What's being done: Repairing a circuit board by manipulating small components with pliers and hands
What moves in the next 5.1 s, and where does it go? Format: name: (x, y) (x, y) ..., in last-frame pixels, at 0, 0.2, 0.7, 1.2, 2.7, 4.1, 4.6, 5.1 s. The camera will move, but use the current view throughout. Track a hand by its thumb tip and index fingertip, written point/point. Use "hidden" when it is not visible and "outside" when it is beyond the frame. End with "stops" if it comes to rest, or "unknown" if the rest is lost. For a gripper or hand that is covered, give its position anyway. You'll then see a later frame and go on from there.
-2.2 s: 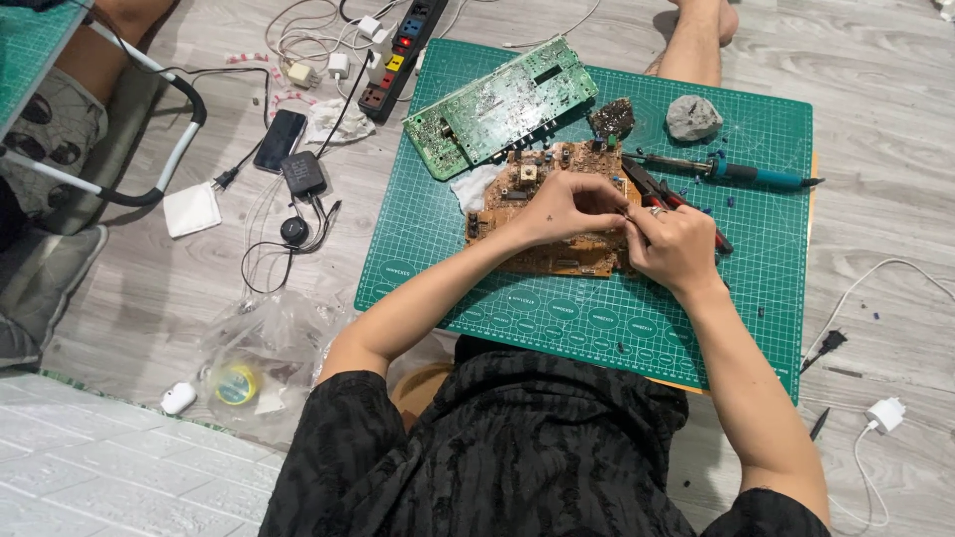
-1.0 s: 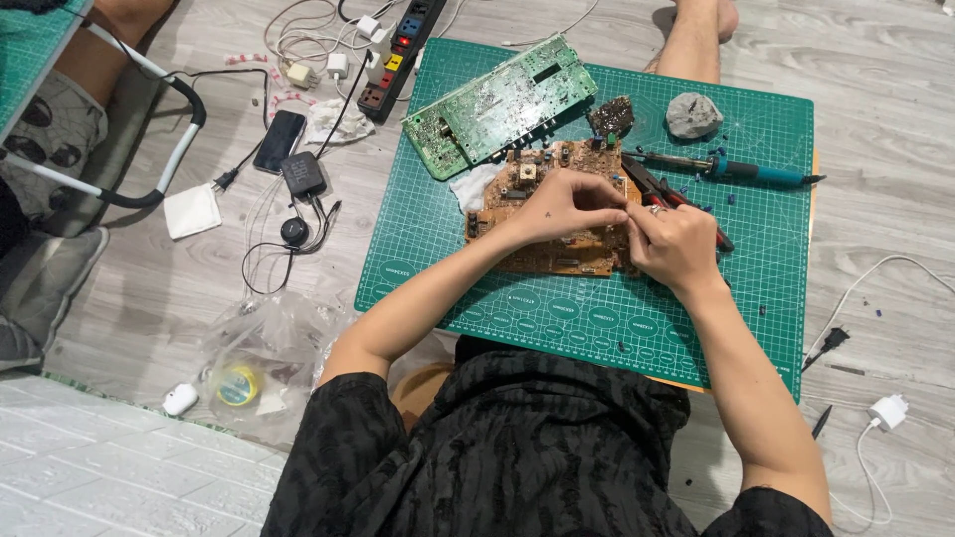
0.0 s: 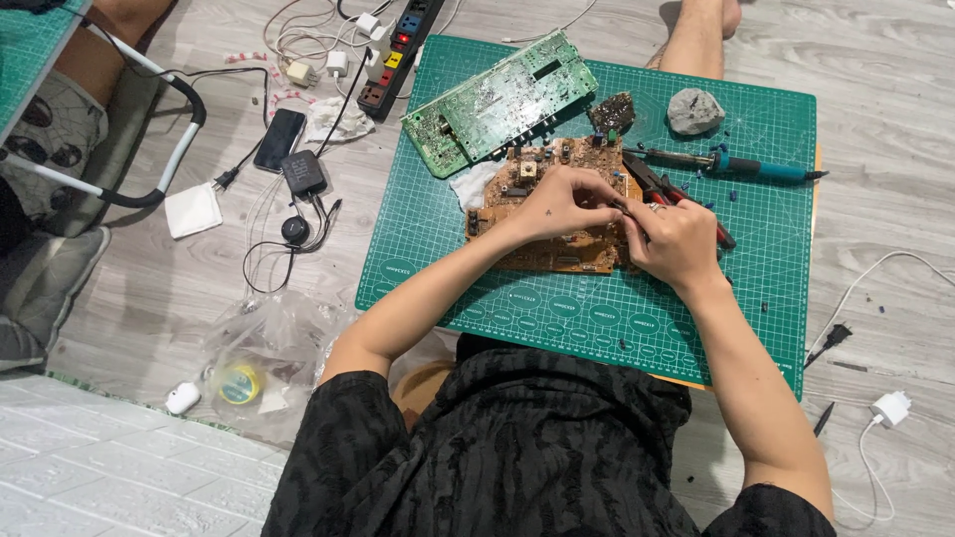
thin metal tweezers: hidden hidden hidden (625, 224) hidden (643, 217) stops

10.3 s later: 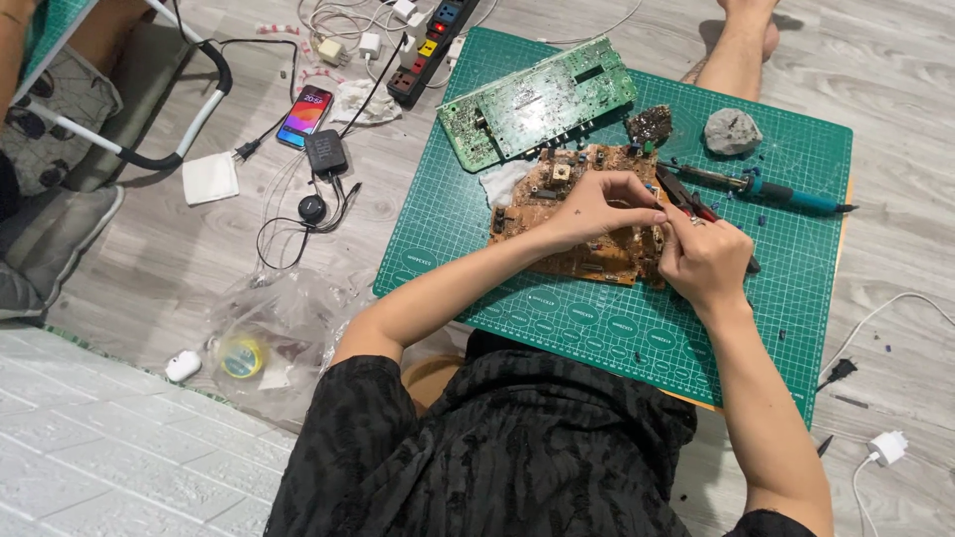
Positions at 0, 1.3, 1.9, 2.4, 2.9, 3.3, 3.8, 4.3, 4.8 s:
small dark electronic component: (662, 210) (662, 212) (664, 207) (663, 208) (664, 207) (658, 215) (664, 212) (656, 216) (631, 232)
thin metal tweezers: hidden hidden hidden hidden hidden hidden hidden (668, 236) (641, 239)
left hand: (661, 219)/(655, 202) (656, 227)/(657, 210) (661, 215)/(665, 204) (661, 220)/(661, 206) (662, 218)/(663, 201) (652, 222)/(655, 209) (659, 218)/(660, 202) (649, 223)/(651, 210) (633, 236)/(634, 230)
right hand: (666, 217)/(667, 209) (672, 220)/(666, 209) (669, 221)/(669, 208) (671, 219)/(665, 211) (671, 222)/(667, 209) (662, 226)/(661, 215) (670, 218)/(669, 212) (661, 225)/(661, 215) (646, 237)/(645, 226)

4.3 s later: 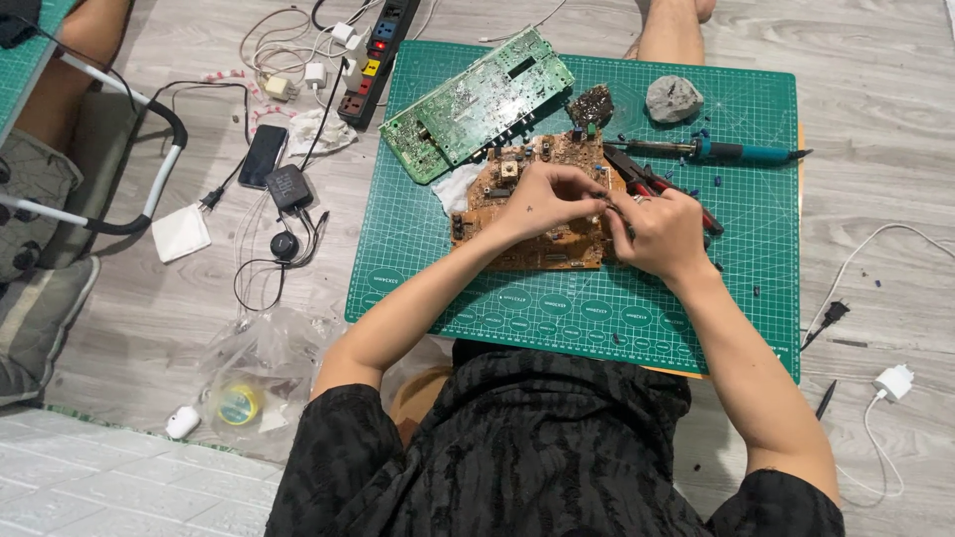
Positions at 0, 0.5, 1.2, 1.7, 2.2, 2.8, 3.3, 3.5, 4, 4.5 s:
small dark electronic component: (606, 198) (586, 219) (605, 204) (613, 188) (611, 184) (593, 159) (598, 180) (598, 182) (592, 183) (600, 182)
thin metal tweezers: (621, 216) (598, 223) hidden hidden (627, 211) (609, 306) (583, 447) (609, 450) hidden hidden
left hand: (600, 207)/(601, 194) (586, 222)/(587, 216) (603, 211)/(603, 198) (608, 199)/(606, 186) (608, 196)/(607, 181) (591, 166)/(589, 155) (594, 188)/(594, 179) (593, 189)/(594, 178) (588, 188)/(589, 178) (599, 187)/(598, 178)
right hand: (612, 207)/(611, 197) (602, 220)/(599, 209) (611, 203)/(604, 185) (618, 196)/(612, 177) (617, 197)/(616, 178) (630, 276)/(637, 308) (663, 530)/outside (665, 522)/(715, 531) outside/(801, 520) (640, 199)/(667, 168)

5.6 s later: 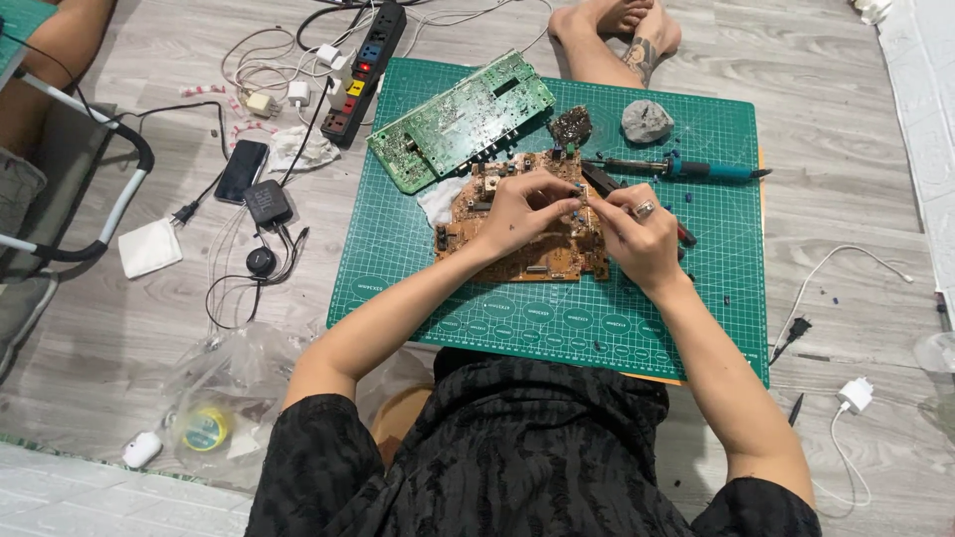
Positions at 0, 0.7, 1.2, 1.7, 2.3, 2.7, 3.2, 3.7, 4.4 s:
small dark electronic component: (579, 197) (584, 211) (585, 209) (583, 205) (584, 210) (584, 203) (581, 204) (581, 211) (573, 227)
thin metal tweezers: (600, 216) (609, 229) (608, 228) (610, 224) (612, 229) (612, 224) (608, 227) (608, 233) (592, 234)
left hand: (580, 202)/(578, 191) (585, 219)/(583, 205) (585, 215)/(582, 204) (581, 216)/(581, 204) (581, 217)/(580, 201) (582, 215)/(582, 205) (575, 212)/(582, 196) (577, 214)/(578, 206) (577, 234)/(572, 223)
right hand: (600, 201)/(591, 199) (597, 207)/(591, 213) (597, 208)/(591, 214) (597, 204)/(593, 205) (599, 203)/(593, 214) (599, 202)/(598, 209) (592, 205)/(592, 211) (594, 210)/(590, 213) (581, 225)/(587, 226)

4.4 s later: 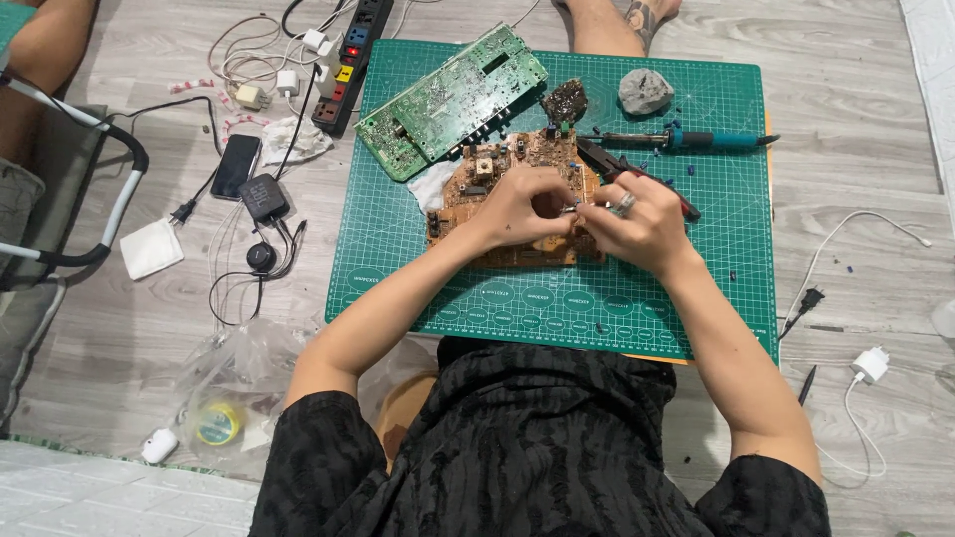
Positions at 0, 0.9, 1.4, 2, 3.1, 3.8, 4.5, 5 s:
small dark electronic component: (570, 210) (575, 197) (569, 202) (573, 196) (575, 191) (567, 204) stops
left hand: (575, 217)/(569, 206) (575, 201)/(569, 195) stops
right hand: (578, 207)/(585, 208) (592, 188)/(592, 199) (588, 194)/(584, 198) stops

